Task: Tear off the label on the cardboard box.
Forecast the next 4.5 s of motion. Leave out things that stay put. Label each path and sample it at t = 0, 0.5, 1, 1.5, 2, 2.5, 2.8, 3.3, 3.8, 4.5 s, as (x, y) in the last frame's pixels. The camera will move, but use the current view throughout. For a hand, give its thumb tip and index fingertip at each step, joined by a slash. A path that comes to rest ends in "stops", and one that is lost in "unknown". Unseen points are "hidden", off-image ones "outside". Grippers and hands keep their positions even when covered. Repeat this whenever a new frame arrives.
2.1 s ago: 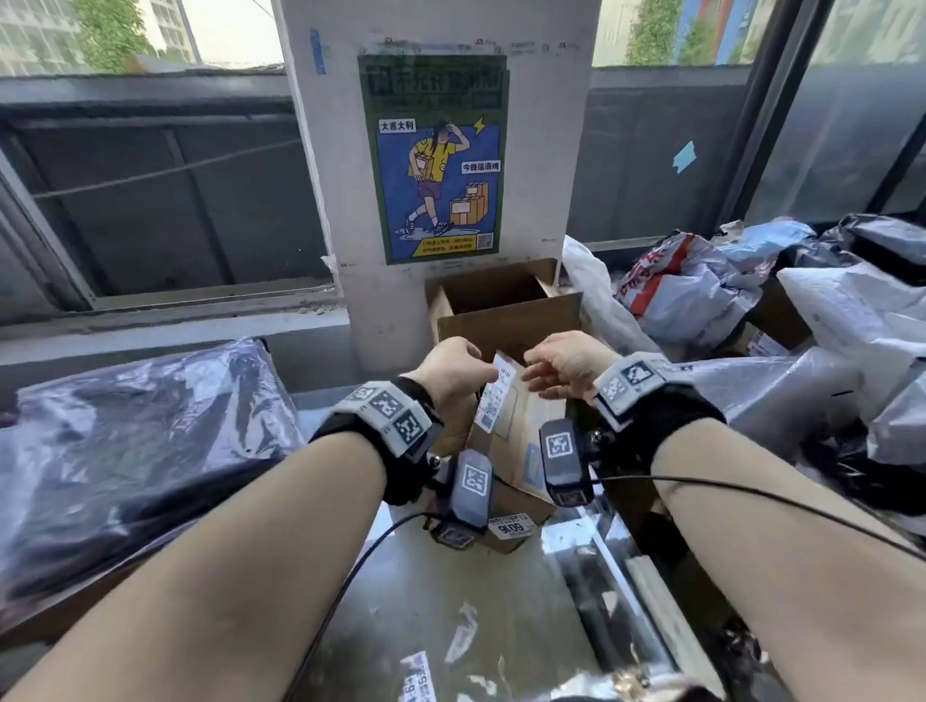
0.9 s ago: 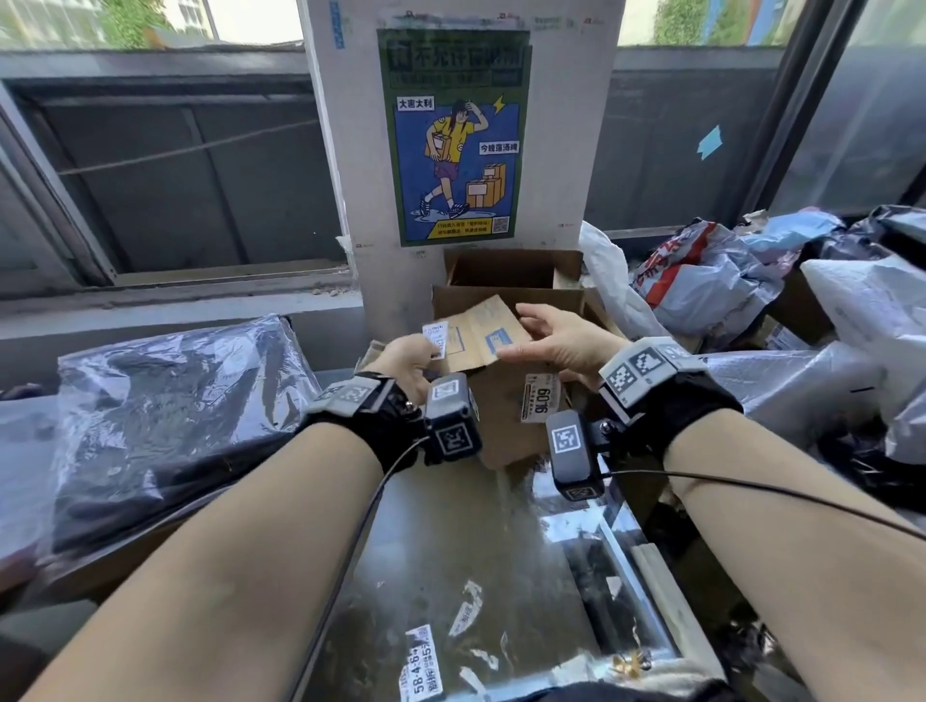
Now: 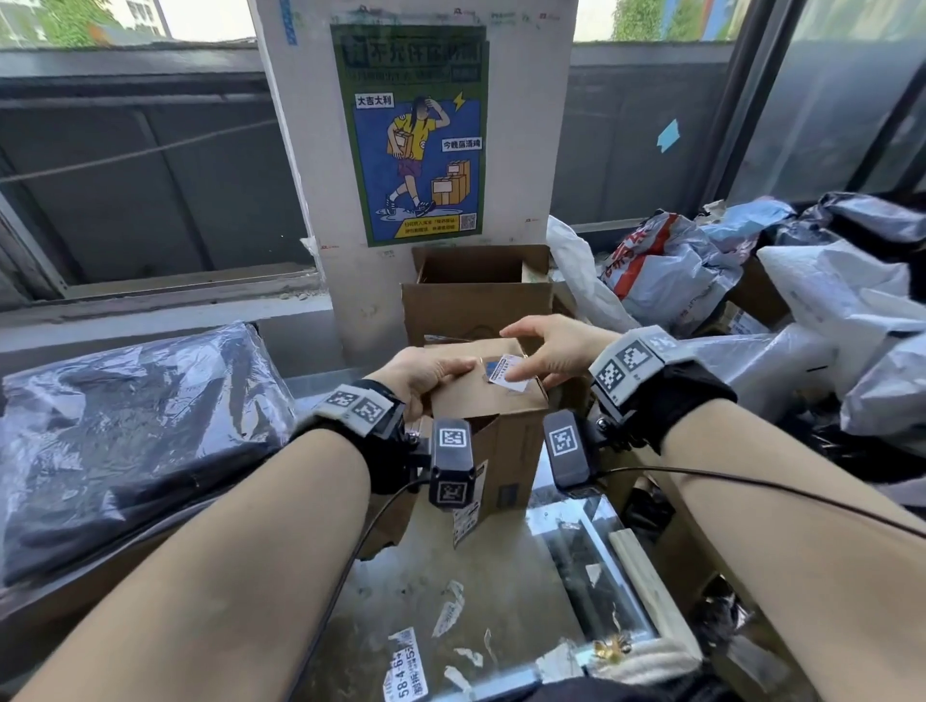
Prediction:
small white label: (506, 372) (519, 386) (524, 382) (520, 378) (520, 382) (521, 378) (522, 376) (521, 380) (509, 380) (516, 377)
left hand: (480, 367)/(468, 373) (467, 388)/(473, 363) (471, 385)/(477, 361) (471, 384)/(475, 361) (466, 387)/(475, 362) (526, 396)/(487, 321) (532, 410)/(489, 332) (527, 412)/(493, 332) (511, 415)/(475, 333) (518, 414)/(479, 333)
right hand: (504, 379)/(498, 337) (472, 388)/(499, 375) (483, 378)/(504, 373) (495, 364)/(507, 372) (479, 377)/(506, 372) (486, 367)/(499, 373) (498, 367)/(510, 371) (477, 380)/(506, 368) (477, 370)/(493, 375) (492, 369)/(501, 373)

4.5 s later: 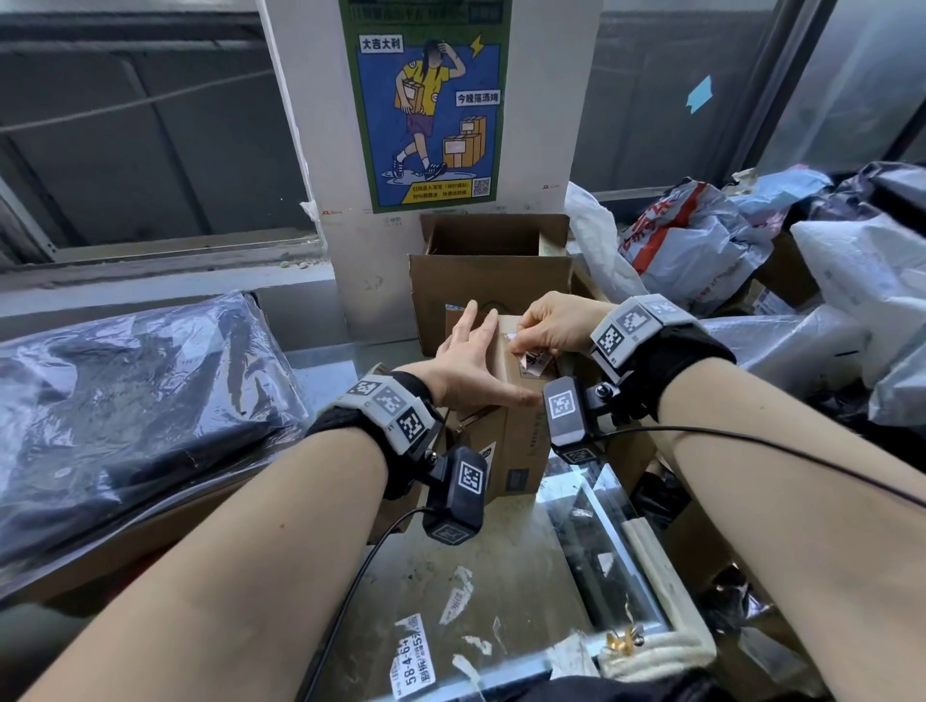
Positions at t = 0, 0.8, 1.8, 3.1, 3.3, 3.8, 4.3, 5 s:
right hand: (508, 351)/(518, 356) (513, 347)/(520, 350) (517, 341)/(522, 344) (486, 338)/(514, 350) (496, 331)/(514, 345) (512, 329)/(521, 348) (517, 325)/(525, 342) (519, 324)/(523, 345)

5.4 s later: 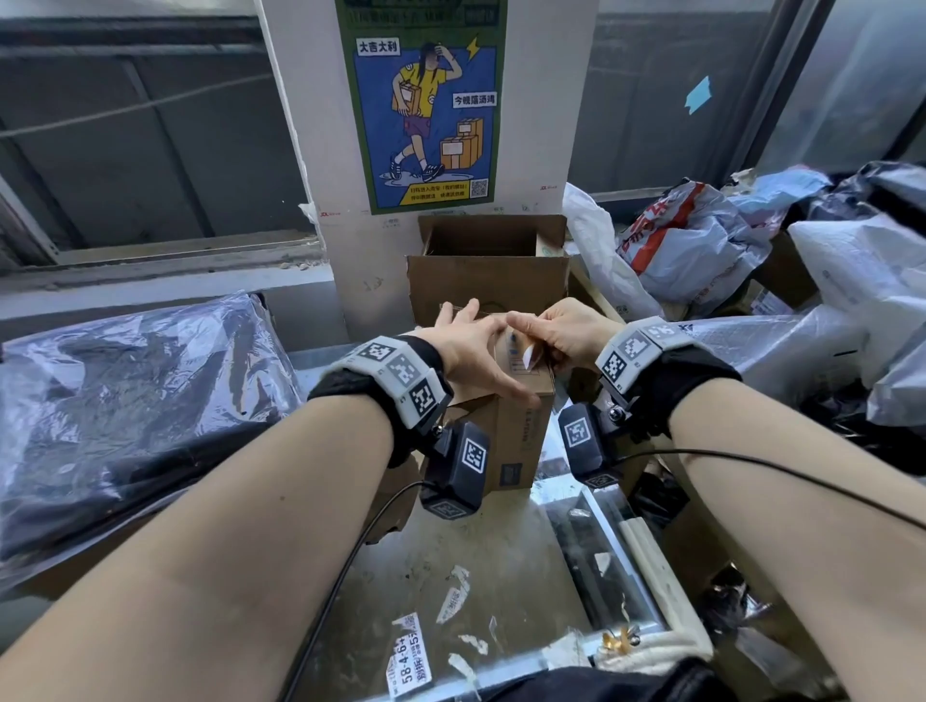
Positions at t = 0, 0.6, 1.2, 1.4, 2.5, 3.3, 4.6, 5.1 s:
right hand: (504, 315)/(524, 349) (512, 346)/(514, 355) (518, 341)/(520, 349) (518, 340)/(523, 345) (528, 337)/(524, 340) (533, 333)/(529, 336) (537, 331)/(531, 337) (552, 339)/(532, 344)

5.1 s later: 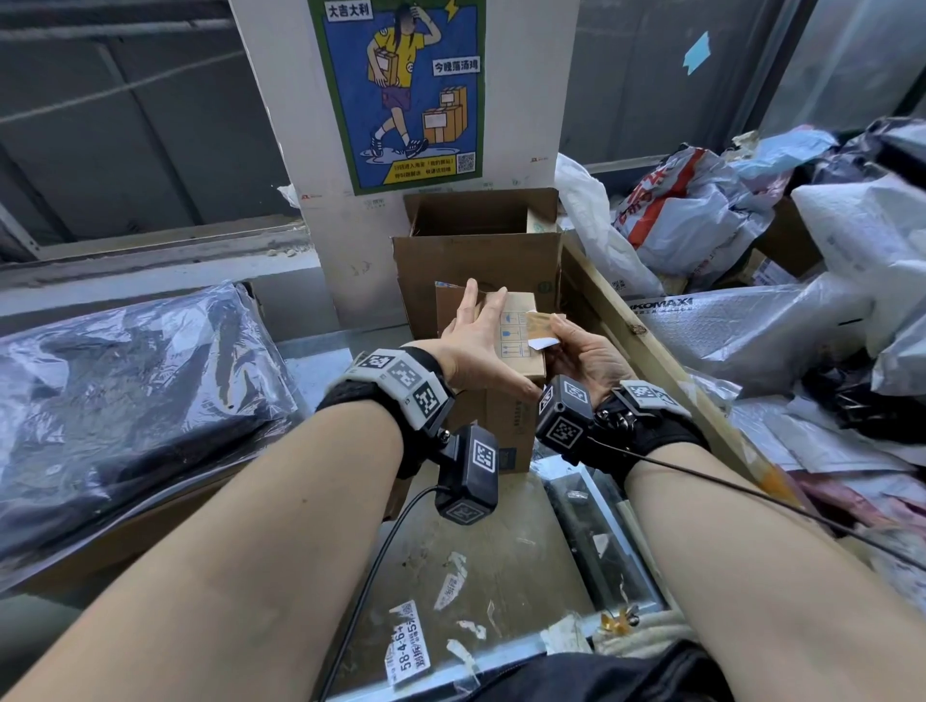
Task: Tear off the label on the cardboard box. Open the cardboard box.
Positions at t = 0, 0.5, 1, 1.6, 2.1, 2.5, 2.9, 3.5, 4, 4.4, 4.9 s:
small white label: (541, 336) (537, 330) (537, 334) (532, 335) (535, 333) (540, 330) (543, 328) (549, 326) stops
right hand: (544, 319)/(524, 325) (561, 296)/(530, 325) (503, 295)/(520, 330) (497, 311)/(520, 328) (510, 310)/(507, 315) (515, 309)/(514, 326) (522, 306)/(512, 326) (527, 301)/(508, 324) (539, 297)/(516, 311) (541, 298)/(523, 311) (539, 295)/(523, 318)

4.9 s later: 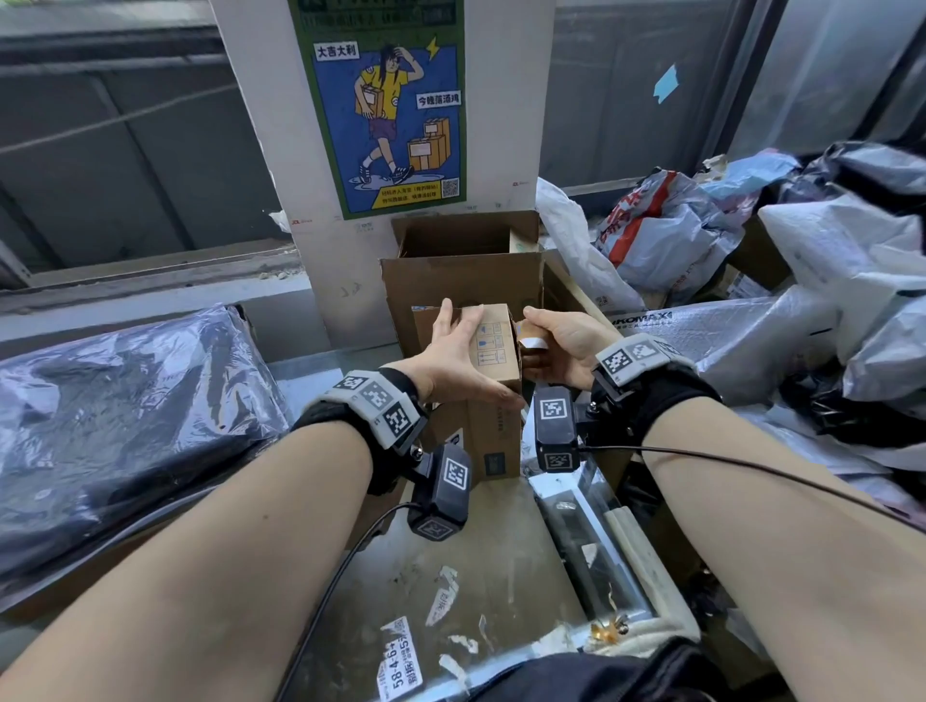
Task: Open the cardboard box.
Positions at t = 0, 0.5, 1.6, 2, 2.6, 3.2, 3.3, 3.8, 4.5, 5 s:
small brown cardboard box: (477, 410) (493, 397) (493, 402) (493, 403) stops
small white label: (532, 339) (517, 327) (522, 339) (524, 343) (526, 350) (530, 353) (531, 353) (532, 349) (536, 349) (544, 351)
left hand: (517, 401)/(481, 308) (527, 346)/(483, 301) (494, 341)/(488, 322) stops
right hand: (521, 311)/(506, 333) (502, 286)/(507, 317) (516, 303)/(508, 331) (517, 308)/(505, 331) (521, 316)/(507, 330) (531, 318)/(511, 330) (531, 318)/(512, 331) (531, 316)/(516, 334) (534, 318)/(518, 334) (547, 320)/(531, 335)

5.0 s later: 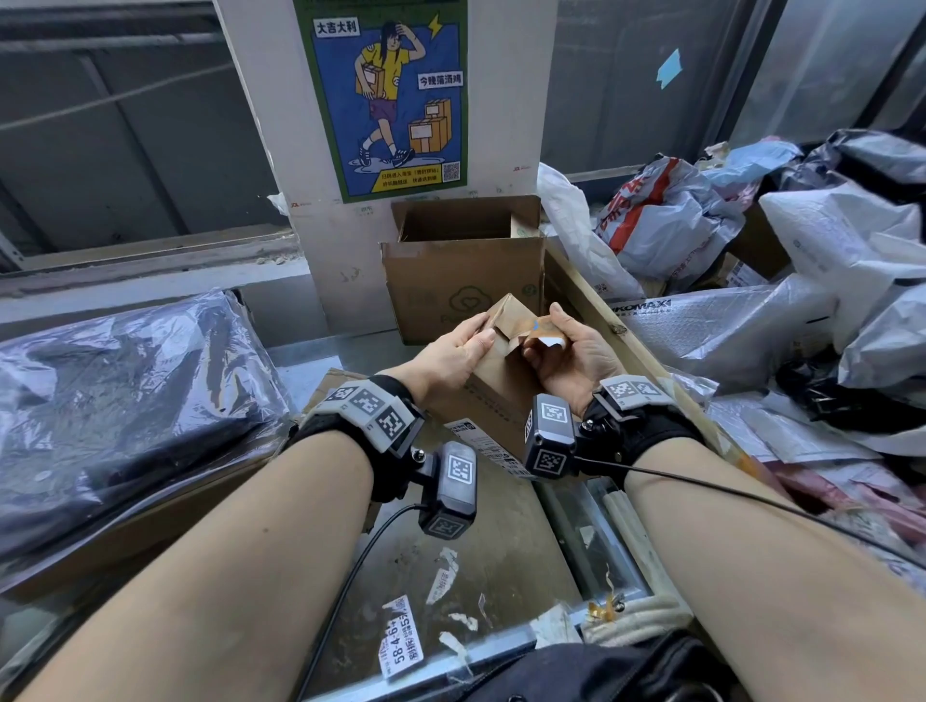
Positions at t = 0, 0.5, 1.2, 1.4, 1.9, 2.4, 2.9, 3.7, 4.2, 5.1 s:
small white label: (546, 336) (550, 334) (546, 351) (546, 354) (553, 340) (557, 344) (556, 346) (562, 350) (566, 350) (549, 347)
left hand: (492, 329)/(491, 311) (498, 335)/(511, 303) (498, 335)/(506, 301) (494, 339)/(506, 306) (507, 339)/(520, 306) (506, 337)/(519, 306) (503, 337)/(515, 307) (502, 336)/(516, 305) (502, 334)/(516, 305) (486, 333)/(494, 302)
right hand: (548, 305)/(532, 320) (545, 302)/(532, 318) (548, 312)/(527, 310) (548, 311)/(526, 311) (557, 310)/(541, 314) (557, 311)/(548, 315) (553, 312)/(546, 317) (556, 315)/(550, 318) stops

